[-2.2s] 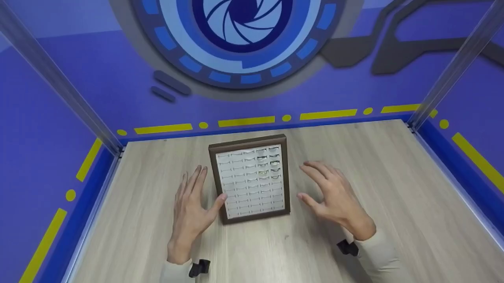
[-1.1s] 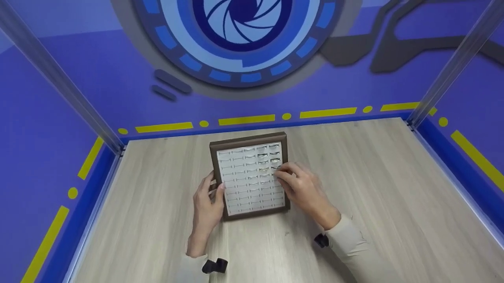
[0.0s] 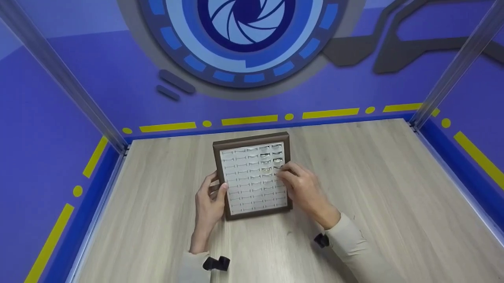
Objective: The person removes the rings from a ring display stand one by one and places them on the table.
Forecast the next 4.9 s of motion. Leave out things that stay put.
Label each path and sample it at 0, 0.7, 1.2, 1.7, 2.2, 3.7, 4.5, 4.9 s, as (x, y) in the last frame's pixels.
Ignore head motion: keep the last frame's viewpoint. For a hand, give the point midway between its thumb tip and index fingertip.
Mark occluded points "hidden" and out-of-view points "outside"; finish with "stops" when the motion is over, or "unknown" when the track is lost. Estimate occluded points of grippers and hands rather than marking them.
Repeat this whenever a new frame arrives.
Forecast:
thin gold ring: (277, 175) (281, 176) (289, 178) (300, 183) (302, 186) (305, 195) hidden hidden
right hand: (281, 179) (286, 180) (294, 184) (304, 189) (306, 193) (308, 198) (295, 178) (287, 175)

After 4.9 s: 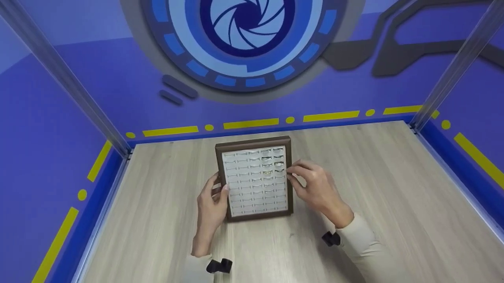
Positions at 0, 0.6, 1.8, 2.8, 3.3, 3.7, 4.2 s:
thin metal ring: (280, 171) (279, 169) (278, 170) (282, 174) (289, 176) (295, 178) (304, 181)
right hand: (289, 177) (280, 175) (282, 175) (287, 179) (293, 180) (300, 183) (308, 186)

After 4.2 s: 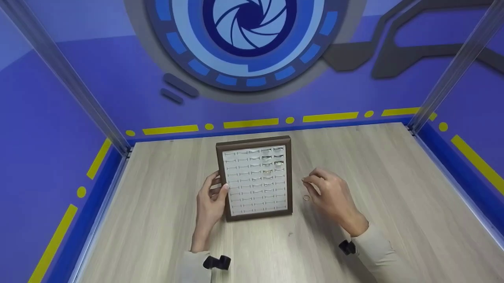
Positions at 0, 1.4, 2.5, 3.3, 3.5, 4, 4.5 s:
thin metal ring: (303, 180) (314, 193) (314, 197) hidden hidden hidden hidden
right hand: (307, 186) (318, 196) (318, 201) (315, 193) (313, 190) (307, 183) (303, 176)

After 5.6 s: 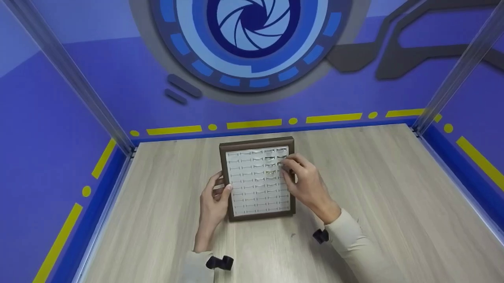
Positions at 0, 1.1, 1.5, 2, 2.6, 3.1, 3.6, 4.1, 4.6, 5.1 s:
shiny decorated ring: (280, 164) (280, 164) (281, 164) (281, 164) (282, 164) (287, 167) (296, 174) (304, 179) (314, 183) (321, 187)
right hand: (283, 170) (283, 168) (285, 168) (286, 169) (287, 171) (293, 173) (300, 180) (308, 185) (317, 191) (324, 195)

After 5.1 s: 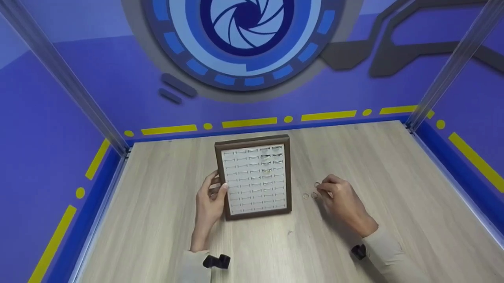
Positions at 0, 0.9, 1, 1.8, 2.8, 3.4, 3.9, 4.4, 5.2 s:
shiny decorated ring: (317, 185) (320, 192) (321, 192) (322, 193) hidden hidden hidden hidden hidden
right hand: (320, 192) (323, 196) (324, 197) (325, 198) (320, 184) (298, 170) (286, 162) (278, 158) (280, 160)

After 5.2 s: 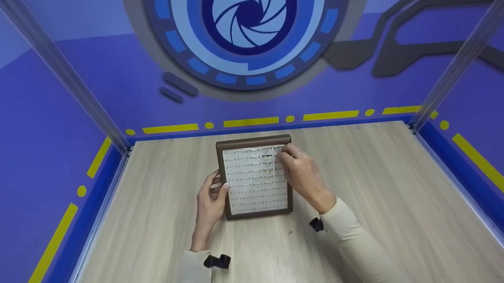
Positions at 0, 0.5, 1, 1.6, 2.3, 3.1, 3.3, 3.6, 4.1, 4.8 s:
dark silver ring: (277, 155) (277, 155) (278, 156) (283, 160) (291, 171) (302, 184) (304, 187) (306, 190) (308, 196) (308, 206)
right hand: (281, 160) (282, 160) (282, 162) (286, 166) (296, 178) (305, 190) (308, 193) (310, 196) (311, 202) (312, 209)

